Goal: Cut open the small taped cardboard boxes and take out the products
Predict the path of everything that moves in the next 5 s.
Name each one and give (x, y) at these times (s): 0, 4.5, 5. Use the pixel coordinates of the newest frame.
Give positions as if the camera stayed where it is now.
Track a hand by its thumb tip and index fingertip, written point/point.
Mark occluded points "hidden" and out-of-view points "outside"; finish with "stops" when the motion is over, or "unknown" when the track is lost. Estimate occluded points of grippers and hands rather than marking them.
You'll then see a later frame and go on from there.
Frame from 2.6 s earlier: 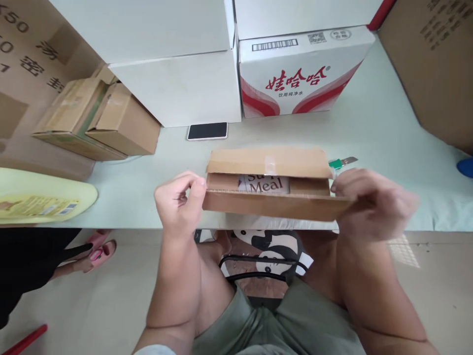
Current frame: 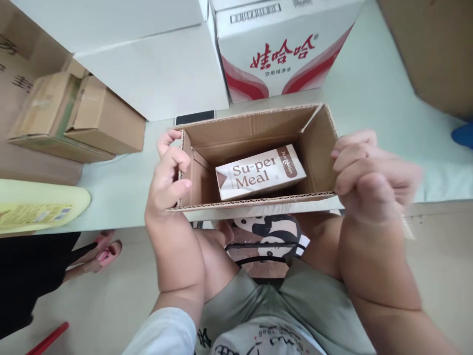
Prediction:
white Su-per Meal box: (260, 173) (260, 173) (376, 40)
left hand: (197, 181)/(177, 174) (234, 197)/(251, 192) unknown

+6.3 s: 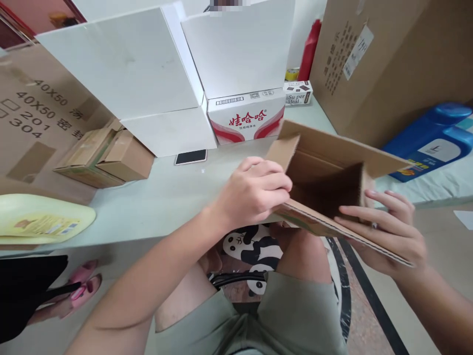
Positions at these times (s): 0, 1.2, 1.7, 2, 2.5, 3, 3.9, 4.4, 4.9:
wide brown cardboard box: (329, 187) (313, 111) (283, 106) stops
narrow brown cardboard box: (126, 158) (126, 158) (126, 158) (126, 158) (126, 158) (126, 161) (210, 195) (220, 190) (228, 190)
left hand: (285, 192)/(282, 199) (226, 201)/(230, 192) (226, 201)/(230, 193) (228, 202)/(232, 195) (197, 193)/(203, 199) unknown
right hand: (344, 226)/(330, 223) (313, 152)/(323, 145) (294, 152)/(296, 145) (301, 174)/(300, 162) (218, 175)/(213, 165) (123, 179)/(115, 166) (239, 202)/(234, 193) (268, 184)/(272, 184) (280, 179)/(281, 168)

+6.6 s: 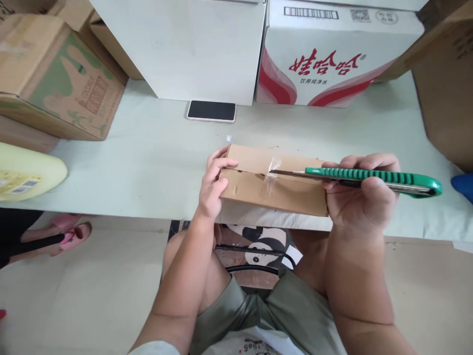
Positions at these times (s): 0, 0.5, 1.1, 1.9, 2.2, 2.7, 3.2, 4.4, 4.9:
green utility knife: (362, 177) (362, 179) (371, 182) (373, 195) (378, 198) (386, 201) (384, 204) (377, 232) (457, 195)
left hand: (225, 183)/(235, 165) (225, 182)/(234, 165) (224, 182)/(234, 166) (233, 184)/(237, 158) (232, 184)/(232, 155) (231, 183)/(234, 159) (231, 183)/(234, 159) (231, 183)/(229, 156) (235, 190)/(238, 172)
right hand: (361, 174)/(360, 171) (355, 175)/(355, 170) (347, 181)/(340, 177) (366, 184)/(358, 191) (376, 189)/(363, 196) (376, 199)/(357, 198) (373, 203)/(354, 200) (320, 213)/(325, 217) outside/(456, 196)

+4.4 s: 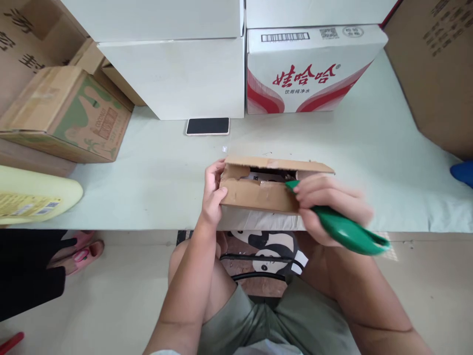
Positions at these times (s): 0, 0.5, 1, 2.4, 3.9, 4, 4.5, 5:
green utility knife: (336, 222) (422, 185) (325, 150) hidden hidden hidden hidden hidden
narrow brown cardboard box: (270, 184) (274, 186) (276, 181) (273, 176) (273, 193) (271, 194) (270, 191) (275, 203)
white and teal product box: (266, 177) (266, 177) (266, 177) (266, 177) (259, 196) (259, 196) (259, 192) (283, 203)
left hand: (226, 190)/(223, 166) (229, 197)/(233, 180) (245, 203)/(240, 177) (214, 190)/(212, 188) (223, 211)/(218, 215) (223, 210)/(219, 213) (222, 205)/(220, 208) (236, 254)/(221, 170)
right hand: (302, 211)/(306, 215) outside/(425, 186) (311, 171)/(311, 156) (367, 181)/(331, 180) (272, 207)/(247, 181) (274, 205)/(248, 180) (277, 203)/(245, 178) (280, 205)/(244, 193)

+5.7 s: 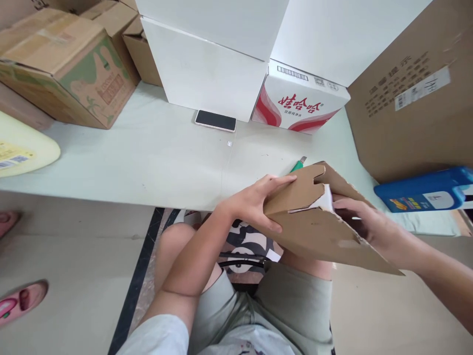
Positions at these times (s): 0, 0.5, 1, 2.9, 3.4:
narrow brown cardboard box: (321, 219) (298, 181) (278, 156) stops
white and teal product box: (324, 200) (342, 193) (363, 185) (321, 84) hidden
left hand: (281, 238)/(300, 180) (264, 205)/(262, 154) (261, 191)/(239, 142) (315, 40)/(306, 71) (263, 150)/(259, 143)

